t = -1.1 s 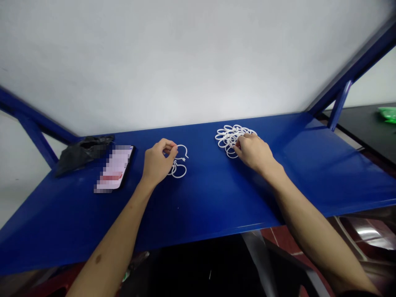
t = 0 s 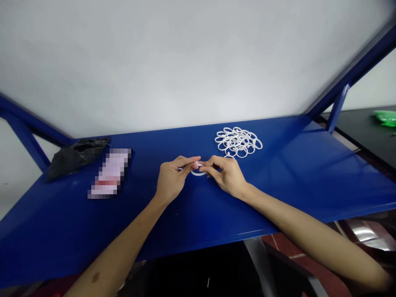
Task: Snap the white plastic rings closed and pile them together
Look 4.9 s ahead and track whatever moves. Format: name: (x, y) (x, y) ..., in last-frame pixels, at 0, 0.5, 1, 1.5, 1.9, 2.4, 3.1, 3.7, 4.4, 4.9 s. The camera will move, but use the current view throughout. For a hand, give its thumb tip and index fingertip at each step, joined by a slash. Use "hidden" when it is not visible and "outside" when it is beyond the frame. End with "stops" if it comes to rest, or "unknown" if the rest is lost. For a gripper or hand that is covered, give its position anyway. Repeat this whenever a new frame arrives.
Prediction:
white plastic ring: (199, 168) (210, 155) (224, 139) hidden hidden hidden hidden hidden hidden hidden
white plastic ring: (178, 175) (178, 175) (178, 175) (187, 179) (193, 176) (194, 167) (195, 169) (257, 150) hidden hidden
white plastic ring: (169, 176) (169, 176) (169, 176) (169, 176) (169, 176) hidden hidden (175, 173) (206, 171) (209, 174)
left hand: (198, 161)/(199, 158) (178, 149)/(183, 142) (176, 164)/(179, 164) (185, 165)/(184, 168) (181, 163)/(185, 166) (194, 159)/(194, 158) (196, 160)/(198, 153) (173, 169)/(173, 160) (200, 166)/(202, 160) (208, 172)/(210, 172)
right hand: (201, 166)/(205, 172) (210, 151)/(212, 156) (226, 136)/(225, 137) (206, 152)/(208, 152) (199, 170)/(201, 171) (199, 162)/(197, 162) (198, 166)/(195, 164) (255, 146)/(247, 144) (209, 172)/(209, 167) (215, 175)/(212, 178)

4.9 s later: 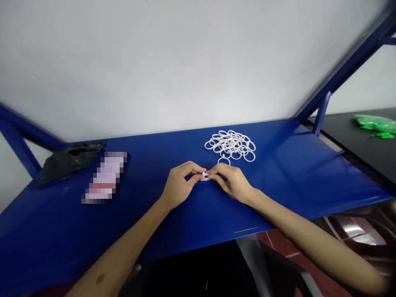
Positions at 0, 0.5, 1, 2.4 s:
white plastic ring: (205, 176) (251, 142) hidden hidden
left hand: (204, 174)/(206, 174) (183, 163)/(183, 157) stops
right hand: (210, 177)/(208, 180) (253, 141)/(252, 140) (218, 158)/(216, 152) (201, 180)/(195, 172)

